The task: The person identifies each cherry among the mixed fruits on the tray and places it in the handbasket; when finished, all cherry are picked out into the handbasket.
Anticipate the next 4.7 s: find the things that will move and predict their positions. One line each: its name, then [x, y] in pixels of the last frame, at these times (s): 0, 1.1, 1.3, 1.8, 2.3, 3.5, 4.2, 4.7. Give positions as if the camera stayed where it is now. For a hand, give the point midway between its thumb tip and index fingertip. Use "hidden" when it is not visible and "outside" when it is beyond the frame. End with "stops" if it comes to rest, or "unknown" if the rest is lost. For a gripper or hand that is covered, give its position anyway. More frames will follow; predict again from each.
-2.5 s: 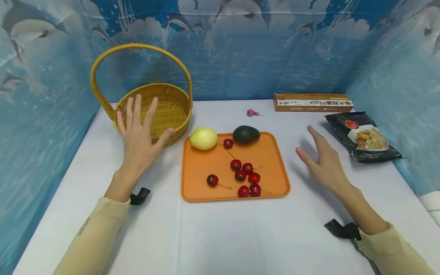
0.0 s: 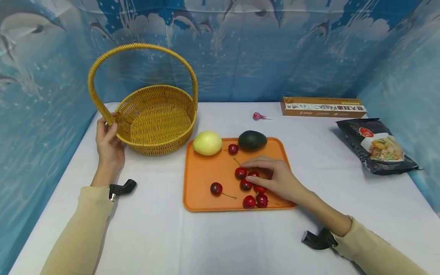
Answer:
red cherry: [253, 176] [258, 173] [258, 173] [244, 153] [204, 124] [168, 129] stops
right hand: [252, 173] [261, 175] [261, 174] [247, 155] [207, 124] [187, 124] [203, 148] [218, 159]

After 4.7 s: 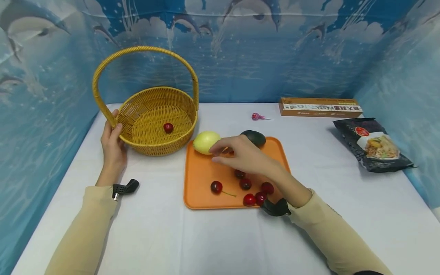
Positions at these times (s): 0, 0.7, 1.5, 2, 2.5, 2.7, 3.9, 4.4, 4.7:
dark red cherry: [217, 187] [217, 187] [215, 188] [215, 188] [213, 185] [209, 180] [184, 126] [180, 124] [180, 124]
right hand: [218, 157] [224, 174] [219, 191] [220, 191] [218, 189] [214, 183] [187, 129] [198, 131] [219, 140]

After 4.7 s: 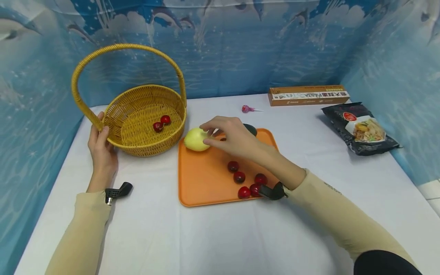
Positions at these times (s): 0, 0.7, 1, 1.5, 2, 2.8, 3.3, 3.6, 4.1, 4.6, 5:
red cherry: [223, 143] [223, 143] [223, 143] [221, 150] [217, 164] [218, 167] [217, 167] [219, 162] [219, 160] [220, 159] [214, 146]
right hand: [208, 136] [228, 149] [227, 148] [224, 155] [221, 166] [221, 169] [221, 168] [223, 164] [224, 162] [225, 159] [218, 146]

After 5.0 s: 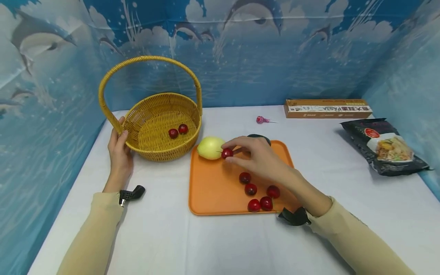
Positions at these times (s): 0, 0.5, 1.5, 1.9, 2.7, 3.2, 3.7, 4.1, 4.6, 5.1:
red cherry: [227, 154] [192, 131] [171, 139] [173, 146] stops
red cherry: [245, 178] [245, 178] [245, 178] [245, 178] [245, 178] [245, 178] [245, 178] [245, 179] [245, 177] [237, 164]
right hand: [231, 155] [194, 131] [174, 140] [185, 145] [233, 168] [257, 169] [248, 180] [249, 180] [248, 180] [240, 167]

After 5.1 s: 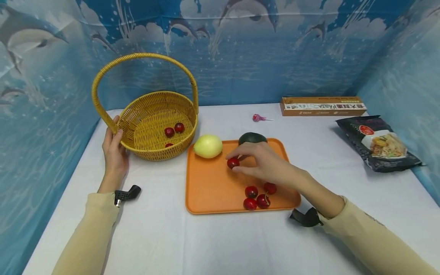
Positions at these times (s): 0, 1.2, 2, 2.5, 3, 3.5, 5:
red cherry: [233, 163] [184, 131] [172, 140] stops
dark red cherry: [251, 192] [251, 192] [251, 192] [251, 192] [251, 192] [251, 192] [244, 185]
right hand: [236, 166] [187, 133] [197, 141] [220, 161] [240, 176] [245, 183] [248, 184]

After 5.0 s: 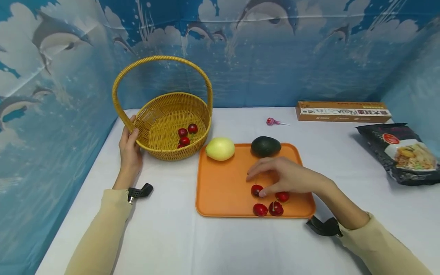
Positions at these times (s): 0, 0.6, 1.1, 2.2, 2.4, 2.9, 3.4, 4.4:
dark red cherry: [256, 190] [254, 184] [230, 158] [196, 135] stops
bright red cherry: [260, 209] [260, 209] [260, 209] [260, 209] [260, 209] [260, 209] [260, 209] [249, 202]
right hand: [261, 189] [258, 187] [233, 161] [214, 127] [222, 129] [244, 165] [254, 194] [250, 206]

